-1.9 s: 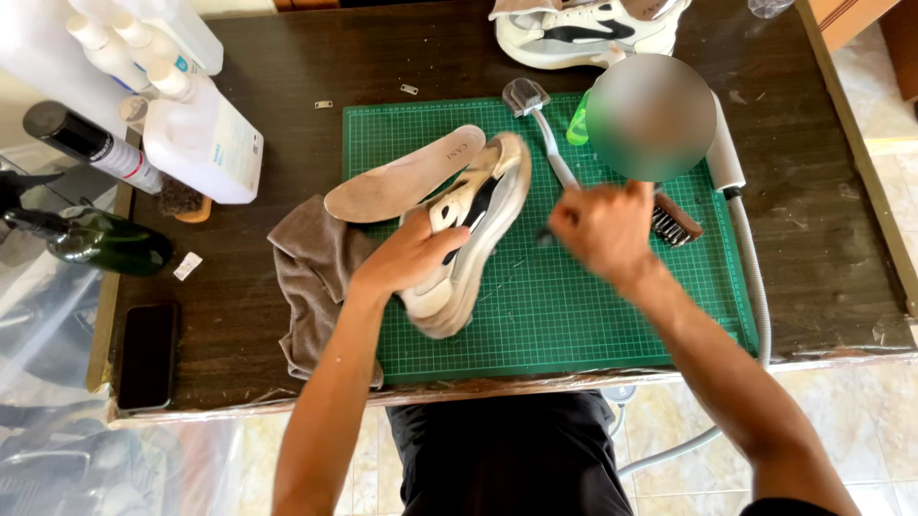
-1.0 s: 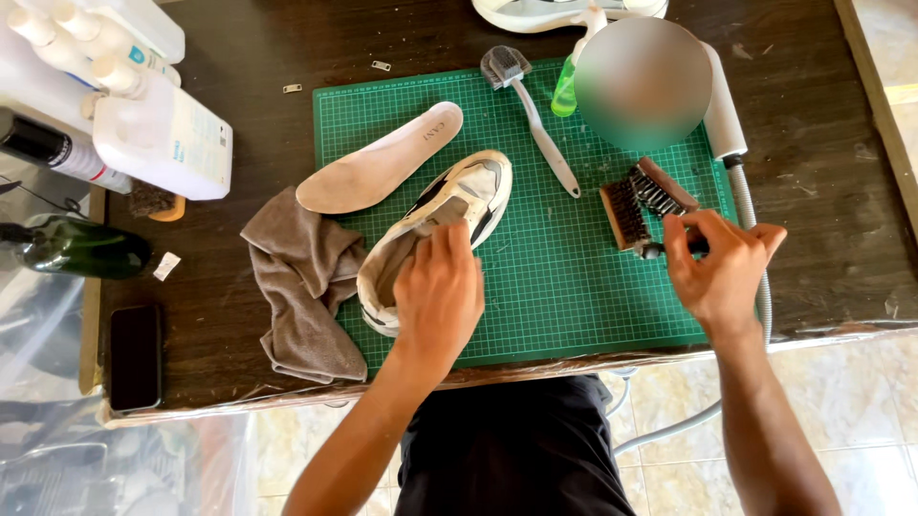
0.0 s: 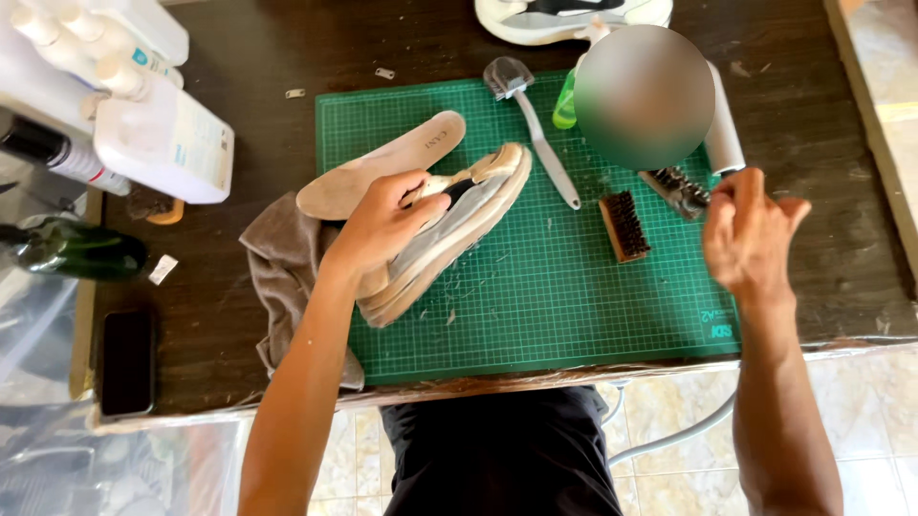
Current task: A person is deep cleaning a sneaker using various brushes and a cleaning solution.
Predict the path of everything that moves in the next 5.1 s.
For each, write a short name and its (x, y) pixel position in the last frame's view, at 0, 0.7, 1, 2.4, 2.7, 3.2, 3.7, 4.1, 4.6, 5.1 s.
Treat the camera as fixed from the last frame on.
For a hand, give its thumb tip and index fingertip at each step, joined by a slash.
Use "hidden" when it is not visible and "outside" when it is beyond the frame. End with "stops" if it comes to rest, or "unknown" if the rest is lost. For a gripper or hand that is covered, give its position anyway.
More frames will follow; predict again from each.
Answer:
dirty white sneaker with black stripe: (442, 234) (437, 241) (438, 244) (443, 254) (439, 252) (437, 250) (437, 242) stops
small black detailing brush: (729, 201) (692, 95) (529, 227) (523, 223) (536, 180) (545, 185) (590, 181) (551, 227) (524, 257) (528, 218)
left hand: (445, 198)/(403, 210) (466, 203)/(440, 229) (476, 206)/(455, 229) (481, 214)/(464, 233) (476, 215)/(465, 231) (471, 212)/(459, 231) (468, 204)/(461, 225) stops
right hand: (733, 200)/(717, 214) (677, 74)/(692, 89) (511, 201)/(540, 223) (511, 208)/(518, 233) (526, 169)/(533, 196) (533, 161)/(549, 190) (577, 148)/(592, 181) (545, 218)/(518, 189) (505, 265)/(473, 232) (501, 204)/(530, 221)

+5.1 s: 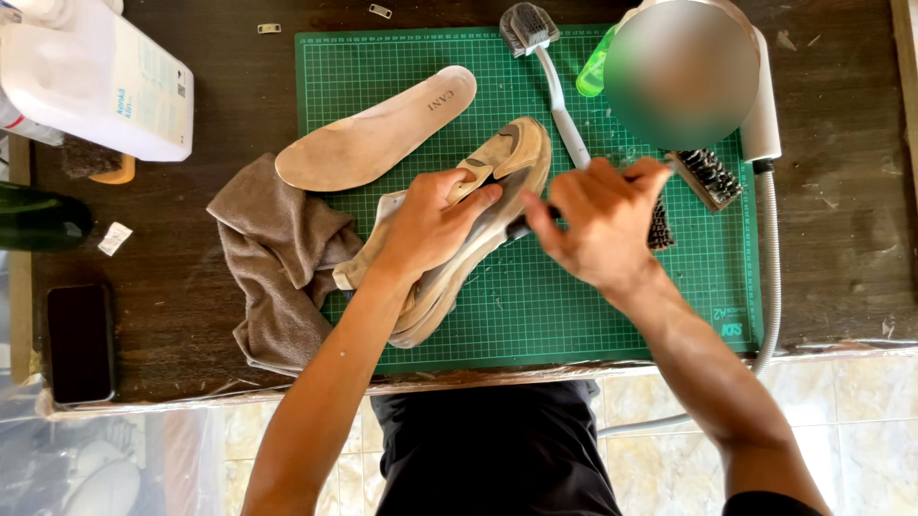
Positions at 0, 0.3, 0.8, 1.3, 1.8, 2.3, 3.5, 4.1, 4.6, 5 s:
small black detailing brush: (559, 211) (566, 191) (580, 175) (587, 160) (591, 141) (583, 171) (590, 121) (593, 115) (552, 230) (531, 258)
right hand: (530, 194)/(559, 214) (569, 171)/(563, 198) (582, 149)/(582, 174) (589, 130)/(592, 157) (578, 117)/(588, 149) (568, 142)/(573, 176) (582, 109)/(591, 127) (588, 102)/(596, 121) (549, 210)/(540, 235) (508, 250)/(503, 277)

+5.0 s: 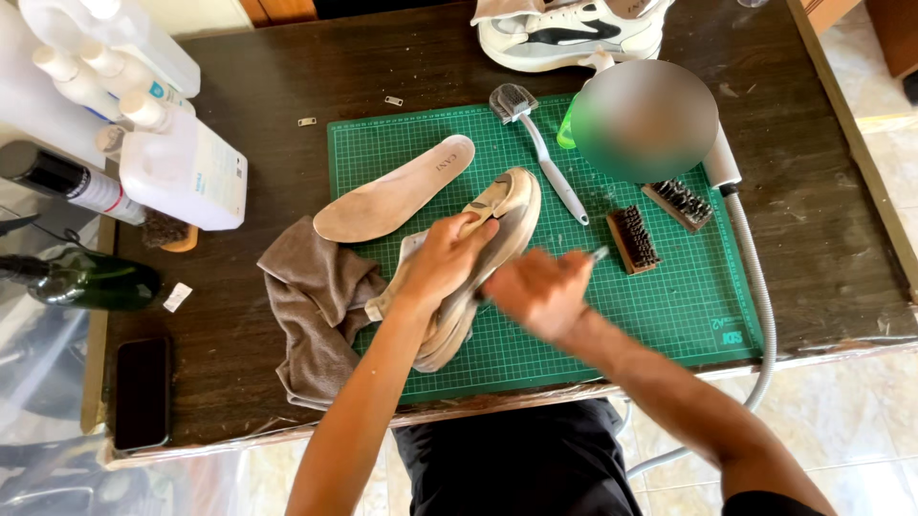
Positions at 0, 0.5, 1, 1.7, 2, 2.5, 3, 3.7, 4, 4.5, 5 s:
dirty white sneaker with black stripe: (463, 268) (496, 264) (456, 241) (482, 259) (485, 249) (493, 253) (492, 250) (499, 233) (498, 230) (487, 231) (469, 241)
small black detailing brush: (531, 277) (638, 150) (554, 255) (616, 258) (552, 295) (552, 229) (543, 246) (545, 240) (530, 276) (653, 138) (663, 117)
left hand: (493, 223)/(488, 238) (508, 252)/(481, 273) (474, 303)/(396, 240) (479, 338)/(445, 331) (483, 337)/(460, 300) (485, 340)/(473, 314) (488, 334)/(473, 309) (495, 317)/(480, 293) (492, 314)/(480, 292) (492, 315)/(463, 269) (476, 291)/(438, 237)
right hand: (510, 271)/(509, 294) (621, 132)/(625, 160) (529, 227)/(546, 262) (593, 232)/(600, 265) (538, 270)/(552, 300) (536, 217)/(546, 234) (532, 233)/(543, 253) (535, 228)/(545, 242) (517, 268)/(528, 290) (655, 106)/(655, 148) (654, 124)/(663, 142)

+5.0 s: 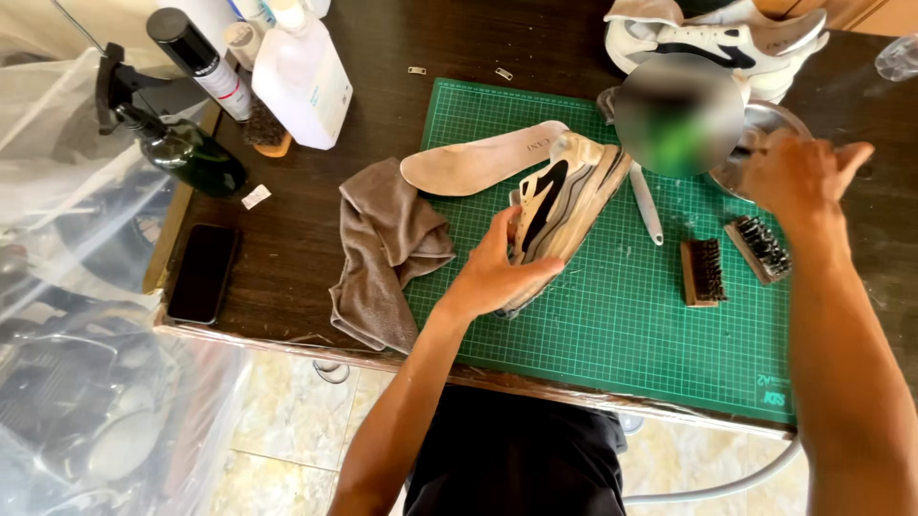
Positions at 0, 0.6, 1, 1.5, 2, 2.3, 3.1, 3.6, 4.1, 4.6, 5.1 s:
dirty white sneaker with black stripe: (562, 215) (563, 219) (579, 209) (594, 212) (597, 214) (597, 217) (593, 214) (595, 226) (596, 217) (591, 219) (587, 212)
small black detailing brush: (775, 158) (800, 167) (623, 270) (622, 253) (625, 265) (640, 245) (649, 229) (648, 237) (648, 230) (641, 241) (635, 283)
left hand: (560, 261)/(527, 205) (570, 232)/(574, 240) (577, 214)/(572, 241) (589, 222)/(576, 251) (591, 226)/(573, 255) (595, 231)/(578, 257) (595, 224)/(583, 248) (588, 232)/(576, 259) (592, 227)/(581, 251) (587, 228)/(573, 254) (584, 219)/(573, 249)
right hand: (762, 163)/(766, 183) (794, 155)/(800, 178) (601, 249)/(624, 265) (608, 236)/(622, 260) (606, 253)/(619, 277) (612, 227)/(640, 249) (641, 211)/(656, 231) (628, 218)/(647, 237) (635, 203)/(657, 227) (637, 216)/(647, 240) (631, 263)/(626, 292)

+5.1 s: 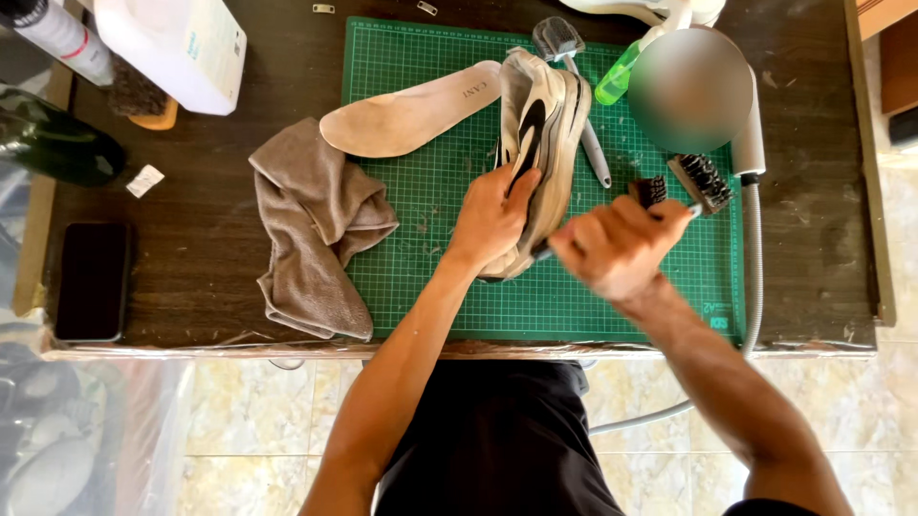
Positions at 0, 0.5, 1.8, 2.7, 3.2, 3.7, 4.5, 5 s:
small black detailing brush: (595, 235) (580, 269) (577, 273) (568, 276) (585, 246) (589, 219) (618, 175) (616, 174)
right hand: (590, 214)/(587, 245) (565, 253)/(564, 289) (572, 256)/(563, 286) (563, 261)/(559, 289) (584, 223)/(584, 253) (576, 197)/(583, 220) (597, 146)/(613, 179) (600, 145)/(610, 177)

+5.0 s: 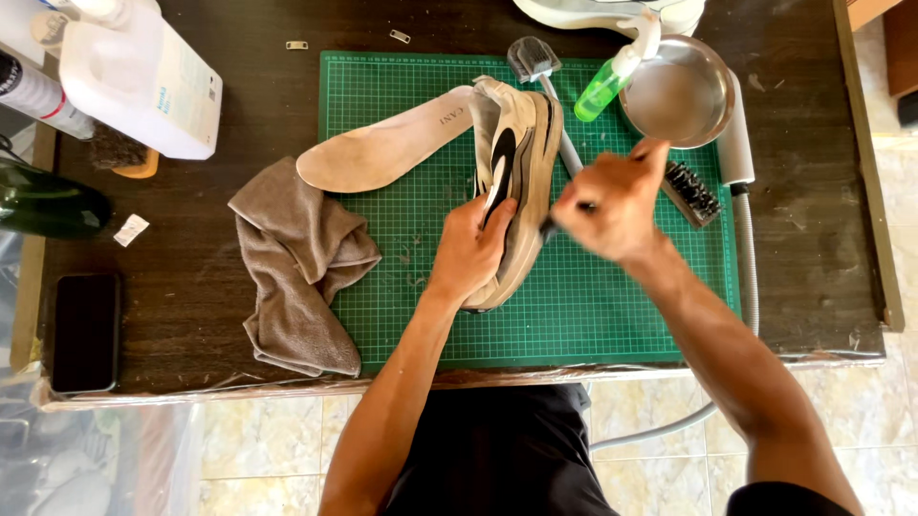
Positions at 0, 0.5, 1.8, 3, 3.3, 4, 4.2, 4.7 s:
dirty white sneaker with black stripe: (511, 193) (512, 194) (519, 196) (486, 220) (474, 220) (498, 217) stops
small black detailing brush: (585, 208) (583, 213) (566, 241) (714, 96) (726, 81) (544, 236) (564, 187) (575, 161)
left hand: (510, 202)/(500, 238) (512, 202)/(501, 239) (513, 203)/(504, 239) (483, 227)/(468, 255) (488, 208)/(450, 243) (498, 211)/(487, 245) stops
right hand: (566, 181)/(580, 210) (566, 186)/(576, 215) (543, 223)/(567, 247) (694, 83)/(717, 99) (712, 61)/(733, 85) (526, 214)/(545, 238) (533, 171)/(554, 189) (550, 143)/(564, 161)

